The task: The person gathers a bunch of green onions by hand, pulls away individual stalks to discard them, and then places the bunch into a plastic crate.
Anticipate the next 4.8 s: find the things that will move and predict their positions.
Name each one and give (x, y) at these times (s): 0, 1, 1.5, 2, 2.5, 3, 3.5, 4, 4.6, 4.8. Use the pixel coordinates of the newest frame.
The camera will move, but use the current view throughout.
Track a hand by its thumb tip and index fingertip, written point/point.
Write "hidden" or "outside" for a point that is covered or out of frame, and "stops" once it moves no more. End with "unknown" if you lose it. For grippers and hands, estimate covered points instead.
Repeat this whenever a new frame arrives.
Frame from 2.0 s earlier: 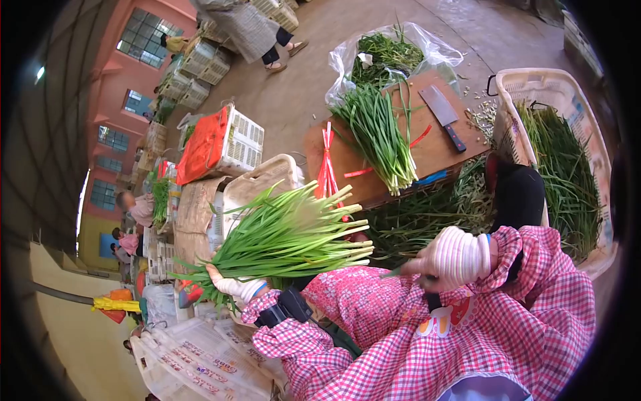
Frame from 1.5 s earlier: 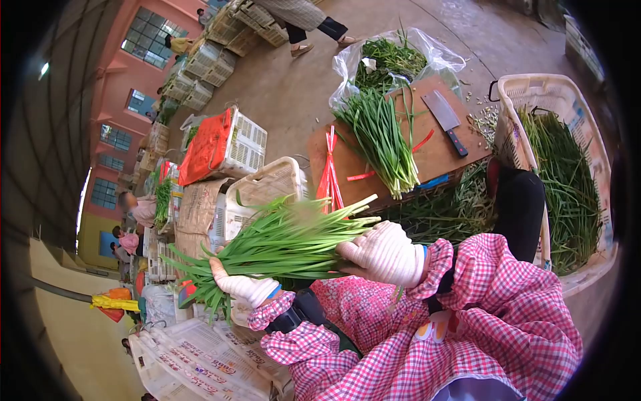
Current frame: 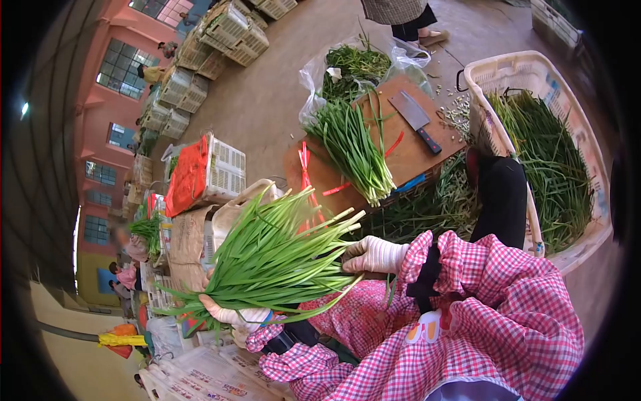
bunch of green onions: (265, 264) (272, 265) (282, 262) (301, 248) (289, 252) (265, 264) (269, 266) (261, 267) (264, 265) (257, 269)
left hand: (204, 291)/(212, 278) (207, 288)/(210, 274) (215, 288)/(214, 277) (227, 273)/(227, 260) (214, 264)/(221, 254) (197, 283)/(204, 273) (198, 285)/(203, 271) (196, 289)/(201, 273) (199, 294)/(202, 277) (190, 299)/(194, 286)
right hand: (342, 266)/(338, 265) (412, 255)/(406, 238) (360, 247)/(348, 247) (374, 233)/(356, 235) (439, 269)/(426, 275) (387, 274)/(379, 261) (351, 271)/(352, 273) (451, 254)/(451, 244) (345, 273)/(333, 280) (398, 294)/(399, 300)

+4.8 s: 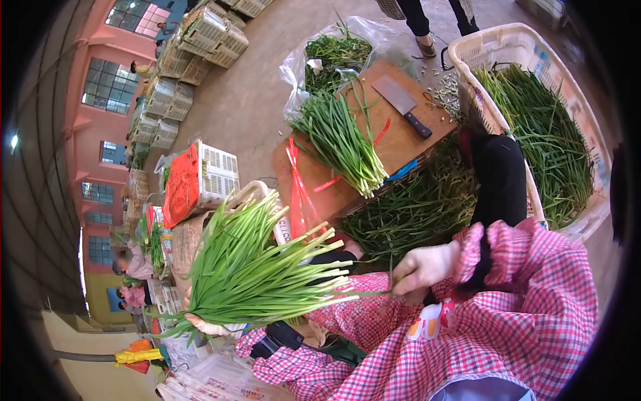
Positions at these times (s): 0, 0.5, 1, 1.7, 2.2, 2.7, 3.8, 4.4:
bunch of green onions: (252, 276) (251, 279) (268, 282) (266, 302) (274, 299) (265, 299) (271, 285) (272, 285)
left hand: (190, 313)/(192, 300) (181, 319)/(182, 304) (196, 326)/(200, 317) (201, 313)/(188, 316) (191, 337)/(194, 332) (193, 333)/(188, 330) (194, 325)/(204, 321) (205, 303)/(201, 297)
right hand: (398, 290)/(400, 295) (377, 257)/(368, 258) (376, 247)/(360, 252) (385, 268)/(342, 258) (398, 270)/(399, 260) (387, 262)/(361, 244) (368, 271)/(360, 262) (372, 320)/(365, 313)

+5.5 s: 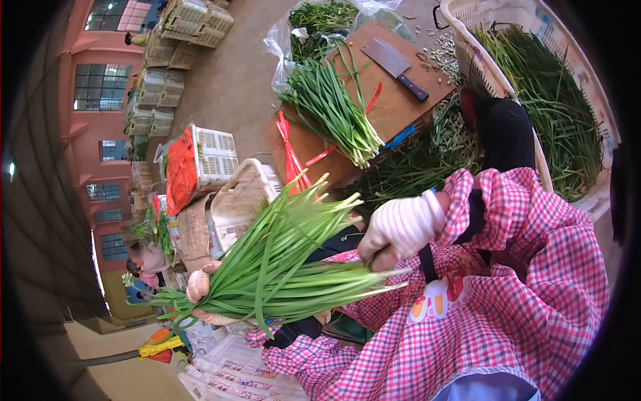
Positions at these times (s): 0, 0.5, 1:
bunch of green onions: (275, 266) (259, 281) (261, 275)
left hand: (192, 307)/(197, 302) (192, 315)/(183, 303) (194, 309)/(194, 298)
right hand: (379, 270)/(372, 267) (408, 229)/(400, 221) (386, 261)/(365, 270)

